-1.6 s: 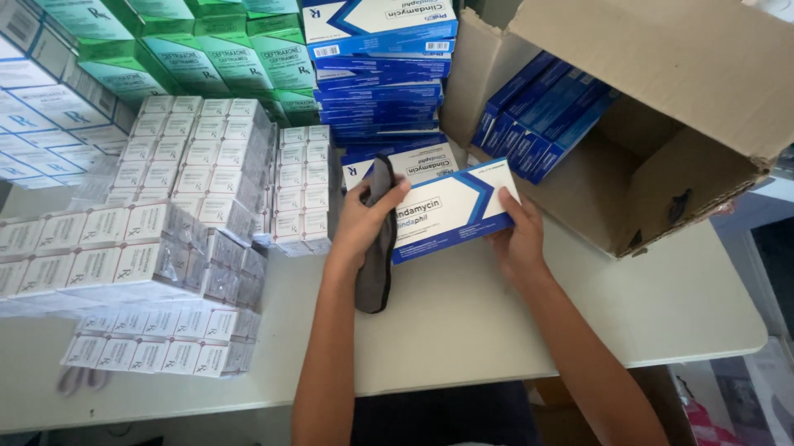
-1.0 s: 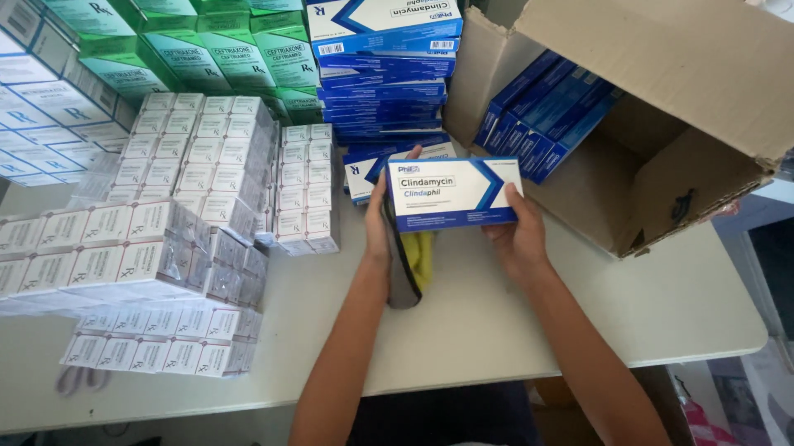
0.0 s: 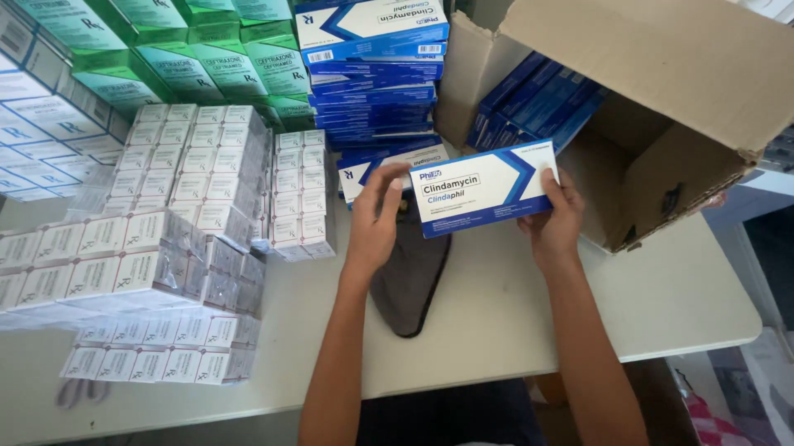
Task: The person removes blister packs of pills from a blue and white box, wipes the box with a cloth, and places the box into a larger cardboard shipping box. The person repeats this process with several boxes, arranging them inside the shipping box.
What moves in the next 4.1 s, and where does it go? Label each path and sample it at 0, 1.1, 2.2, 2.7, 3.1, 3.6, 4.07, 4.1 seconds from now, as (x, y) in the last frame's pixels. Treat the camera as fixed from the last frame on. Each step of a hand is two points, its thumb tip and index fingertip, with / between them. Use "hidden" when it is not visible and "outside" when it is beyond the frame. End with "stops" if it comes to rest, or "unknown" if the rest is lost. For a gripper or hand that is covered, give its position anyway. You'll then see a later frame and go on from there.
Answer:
blue and white Clindamycin box: (485, 188) (579, 161) (581, 137) (585, 131) stops
blue and white Clindamycin box: (572, 120) (572, 120) (572, 120) (572, 120) (572, 120) (574, 116) (553, 142) (551, 143)
left hand: (403, 188)/(403, 164) (543, 203)/(530, 177) (555, 174)/(542, 167) (544, 148)/(547, 138) (557, 148)/(584, 110) (551, 153)/(566, 130) (521, 193)/(538, 166) (527, 191)/(538, 159)
right hand: (548, 169)/(532, 168) (592, 173)/(603, 157) (574, 175)/(598, 150) (568, 164)/(603, 137) (572, 167)/(615, 120) (560, 166)/(584, 127) stops

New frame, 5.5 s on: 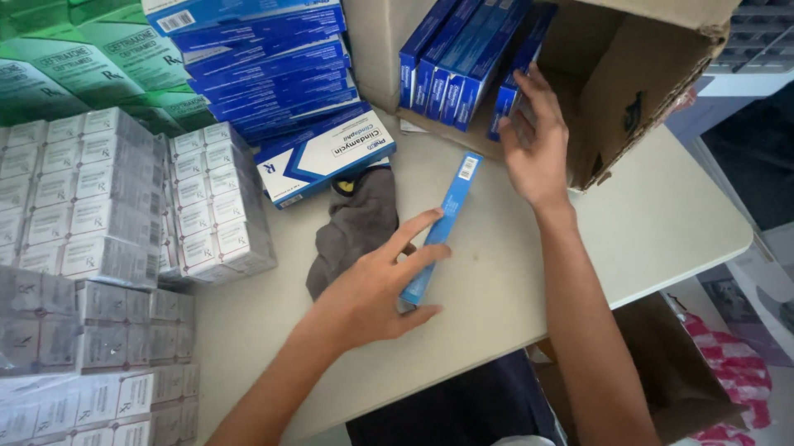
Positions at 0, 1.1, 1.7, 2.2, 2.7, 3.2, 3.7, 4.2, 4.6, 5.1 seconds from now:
blue and white Clindamycin box: (443, 228) (469, 171) (455, 105) (486, 102) (500, 72) (509, 31) stops
blue and white Clindamycin box: (473, 56) (473, 56) (473, 56) (473, 56) (473, 56) (473, 56) (473, 56) (473, 56) (473, 56) (458, 74)
left hand: (432, 311)/(446, 258) (415, 172)/(416, 146) (436, 138)/(416, 91) (464, 180)/(453, 113) (477, 127)/(457, 97) (484, 102)/(446, 82) (450, 89)/(470, 52) (447, 92)/(464, 41) (449, 99)/(468, 58) (424, 121)/(450, 83)
right hand: (506, 123)/(519, 73) (518, 118)/(519, 73) (515, 118)/(517, 74) (516, 116)/(520, 72) (520, 119)/(518, 72) (524, 119)/(521, 68) (500, 126)/(499, 73) (505, 119)/(505, 63) (488, 102)/(491, 50) (480, 106)/(484, 59)

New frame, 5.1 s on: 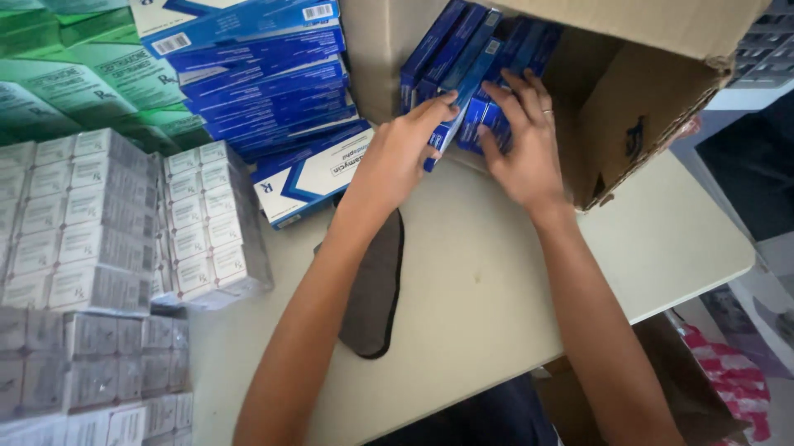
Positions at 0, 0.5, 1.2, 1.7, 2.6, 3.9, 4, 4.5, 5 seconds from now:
blue and white Clindamycin box: (462, 104) (447, 158) (474, 123) (457, 137) (476, 176) (439, 141) (449, 131) (473, 98) (488, 75)
left hand: (426, 149)/(454, 112) (416, 182)/(409, 151) (373, 154)/(378, 140) (384, 170)/(408, 162) (444, 212)/(422, 159) (427, 147)/(425, 177) (452, 156)/(435, 164) (476, 148)/(436, 105) (467, 125)/(453, 100)
right hand: (484, 131)/(488, 86) (484, 137)/(487, 90) (482, 139)/(493, 97) (467, 131)/(491, 95) (463, 120)/(493, 98) (478, 129)/(480, 82) (477, 128)/(480, 80) (486, 127)/(509, 78) (488, 133)/(543, 61)

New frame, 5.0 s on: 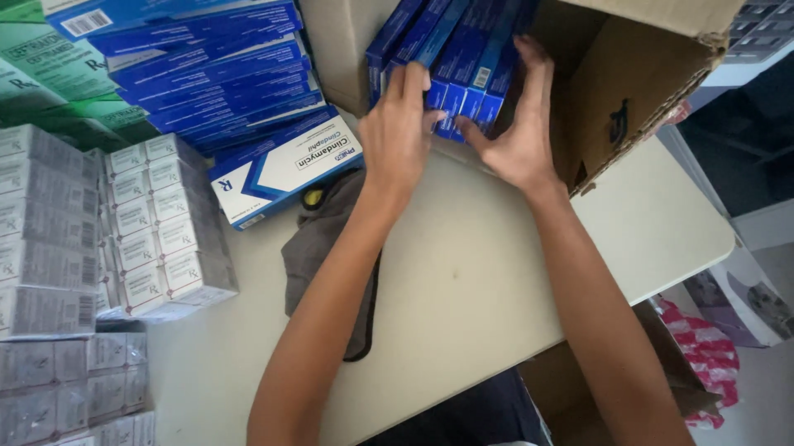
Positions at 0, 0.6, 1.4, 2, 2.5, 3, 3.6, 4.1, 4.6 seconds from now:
blue and white Clindamycin box: (491, 62) (491, 62) (491, 69) (479, 112) (470, 147) (386, 173) (443, 149) (376, 124) (392, 131)
blue and white Clindamycin box: (457, 56) (471, 44) stops
left hand: (439, 111)/(422, 84) (453, 100)/(484, 67) (468, 110)/(485, 67) (434, 166)/(455, 120) (409, 183)/(410, 129) (297, 164)/(275, 108) (384, 266)/(410, 176) (405, 203)/(415, 183) (414, 162)/(394, 132)
right hand: (462, 120)/(518, 39) (510, 104)/(524, 50) (504, 103)/(509, 56) (500, 100)/(507, 58) (504, 102)/(513, 56) (504, 102)/(512, 55) (507, 100)/(515, 52) stops

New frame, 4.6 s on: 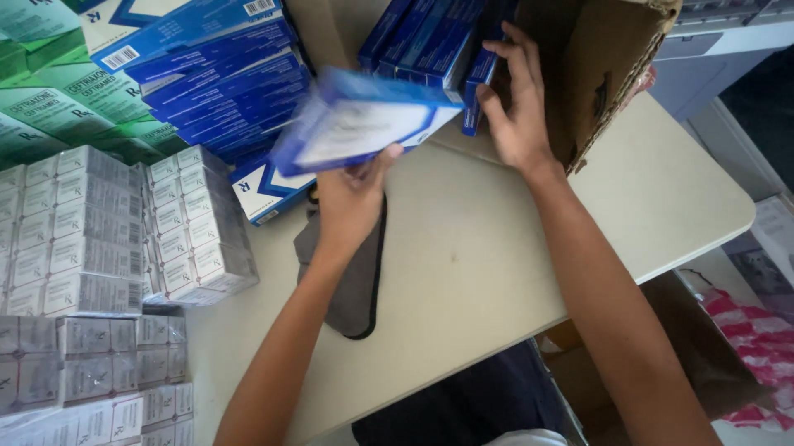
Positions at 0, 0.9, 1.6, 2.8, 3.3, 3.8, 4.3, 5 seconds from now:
blue and white Clindamycin box: (366, 124) (423, 107) (466, 78) (470, 74) (461, 42) stops
blue and white Clindamycin box: (416, 35) (416, 35) (416, 35) (416, 35) (416, 35) (416, 35) (402, 48) (378, 93)
left hand: (396, 151)/(377, 127) (416, 93)/(421, 87) (476, 48)/(484, 42) (422, 120)/(432, 40) (402, 100)/(407, 50) (398, 95)/(410, 44) (409, 90)/(418, 48) (362, 134)/(353, 87)
right hand: (484, 90)/(488, 44) (483, 92)/(488, 46) (486, 90)/(497, 44) (452, 120)/(498, 41) (454, 109)/(499, 39) (451, 120)/(507, 38) (439, 126)/(432, 66) (434, 121)/(427, 64)

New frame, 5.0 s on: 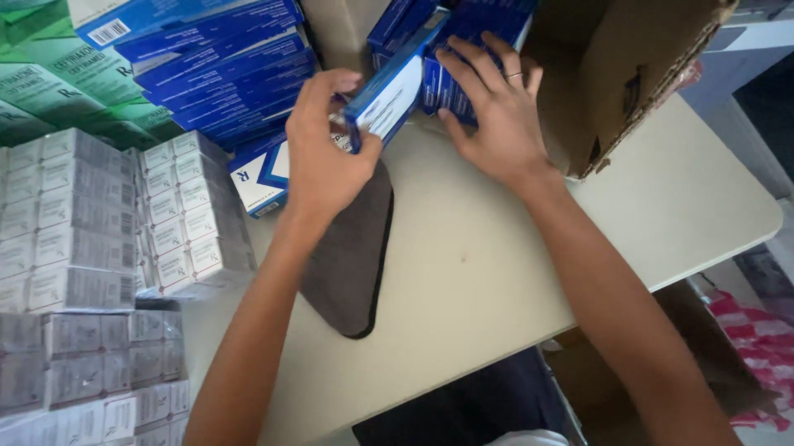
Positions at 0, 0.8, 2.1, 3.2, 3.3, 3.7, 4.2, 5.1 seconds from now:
blue and white Clindamycin box: (395, 87) (339, 132) (407, 96) (381, 105) (373, 106) (365, 98) (367, 126) (395, 110)
left hand: (369, 128)/(361, 77) (308, 196)/(299, 166) (383, 186)/(360, 147) (269, 140)/(268, 103) (270, 144)/(269, 106) (285, 145)/(270, 99) (305, 151)/(292, 94) (405, 107)/(388, 59)
right hand: (444, 116)/(440, 54) (444, 115)/(442, 51) (475, 79)/(455, 71) (461, 94)/(468, 41) (460, 102)/(467, 40) (468, 93)/(468, 39) (440, 133)/(445, 79) (373, 217)/(401, 125)

